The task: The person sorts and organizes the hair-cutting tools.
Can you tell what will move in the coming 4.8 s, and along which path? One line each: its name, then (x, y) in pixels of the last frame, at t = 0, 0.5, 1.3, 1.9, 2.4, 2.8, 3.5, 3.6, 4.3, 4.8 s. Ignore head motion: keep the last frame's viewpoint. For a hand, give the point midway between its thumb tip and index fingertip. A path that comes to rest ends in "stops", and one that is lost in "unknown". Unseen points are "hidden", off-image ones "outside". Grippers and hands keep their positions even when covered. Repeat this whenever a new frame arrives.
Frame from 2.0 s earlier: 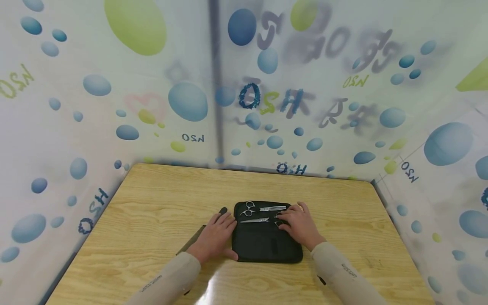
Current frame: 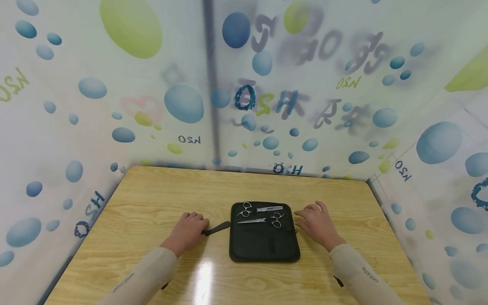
black comb: (205, 233) (206, 237) (206, 237) (219, 227) (234, 223) (242, 220) (244, 222) (244, 223) (247, 226) (238, 229)
left hand: (201, 235) (201, 238) (202, 237) (212, 228) (226, 225) (233, 227) (243, 228) (244, 229) (241, 225) (229, 228)
right hand: (292, 219) (291, 220) (288, 220) (282, 219) (273, 219) (269, 222) (260, 224) (259, 226) stops

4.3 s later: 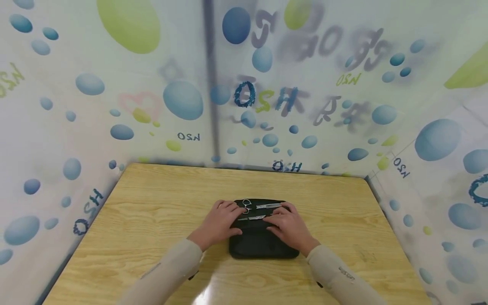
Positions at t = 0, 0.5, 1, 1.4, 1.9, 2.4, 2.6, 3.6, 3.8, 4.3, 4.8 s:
black comb: (247, 223) (238, 226) (231, 233) (230, 239) (234, 241) (238, 241) (241, 242) (253, 241) (256, 241) stops
left hand: (241, 222) (229, 226) (220, 231) (219, 237) (221, 238) (223, 238) (226, 238) (238, 238) (242, 238) (232, 238) (238, 240)
right hand: (261, 225) (259, 226) (277, 220) (287, 230) (286, 235) stops

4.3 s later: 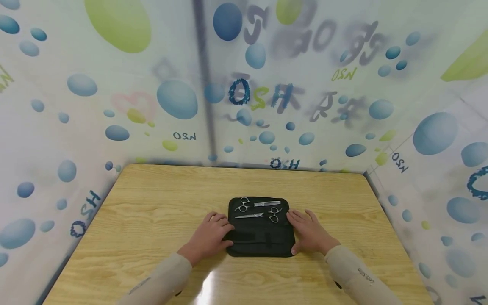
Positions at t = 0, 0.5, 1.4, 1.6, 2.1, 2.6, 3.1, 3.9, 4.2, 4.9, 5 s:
left hand: (230, 237) (235, 239) (232, 237) (230, 237) (223, 225) (223, 218) (226, 213) (226, 211) stops
right hand: (284, 233) (284, 233) (284, 233) (284, 233) (288, 228) (287, 216) (284, 213) (283, 211) (282, 211) (284, 209) (284, 207)

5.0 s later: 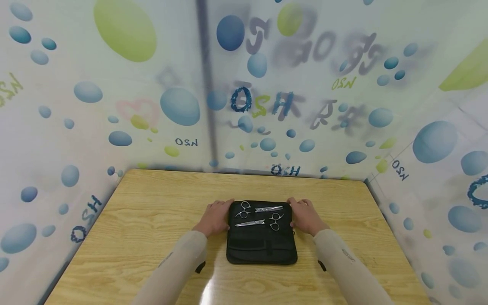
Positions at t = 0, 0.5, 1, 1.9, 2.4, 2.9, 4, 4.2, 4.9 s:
left hand: (228, 214) (227, 211) (222, 206) (219, 217) (217, 228) (218, 234) (239, 241) stops
right hand: (285, 214) (287, 209) (283, 207) (281, 218) (283, 228) (283, 236) (277, 222) (280, 225) (275, 226)

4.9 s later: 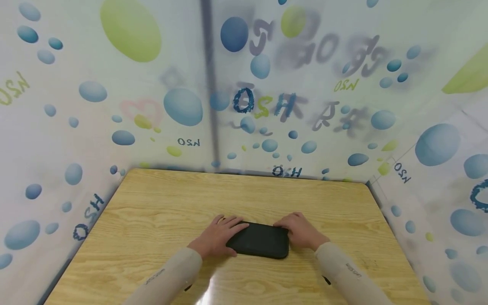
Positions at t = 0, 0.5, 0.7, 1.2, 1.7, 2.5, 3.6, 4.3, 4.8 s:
right hand: (276, 227) (280, 235) (279, 236) (280, 232) (285, 230) (287, 239) (286, 244) (285, 237) (285, 238)

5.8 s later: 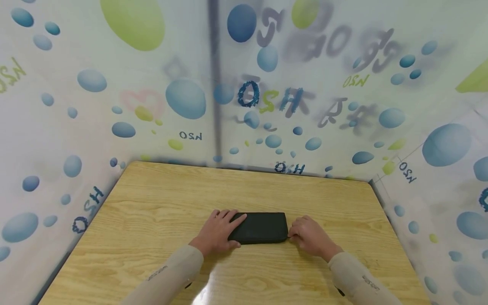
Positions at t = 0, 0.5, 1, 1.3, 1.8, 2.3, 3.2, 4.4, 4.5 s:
right hand: (285, 239) (283, 242) (277, 245) (274, 245) (270, 245) (269, 245) (263, 245) (258, 246) (257, 246)

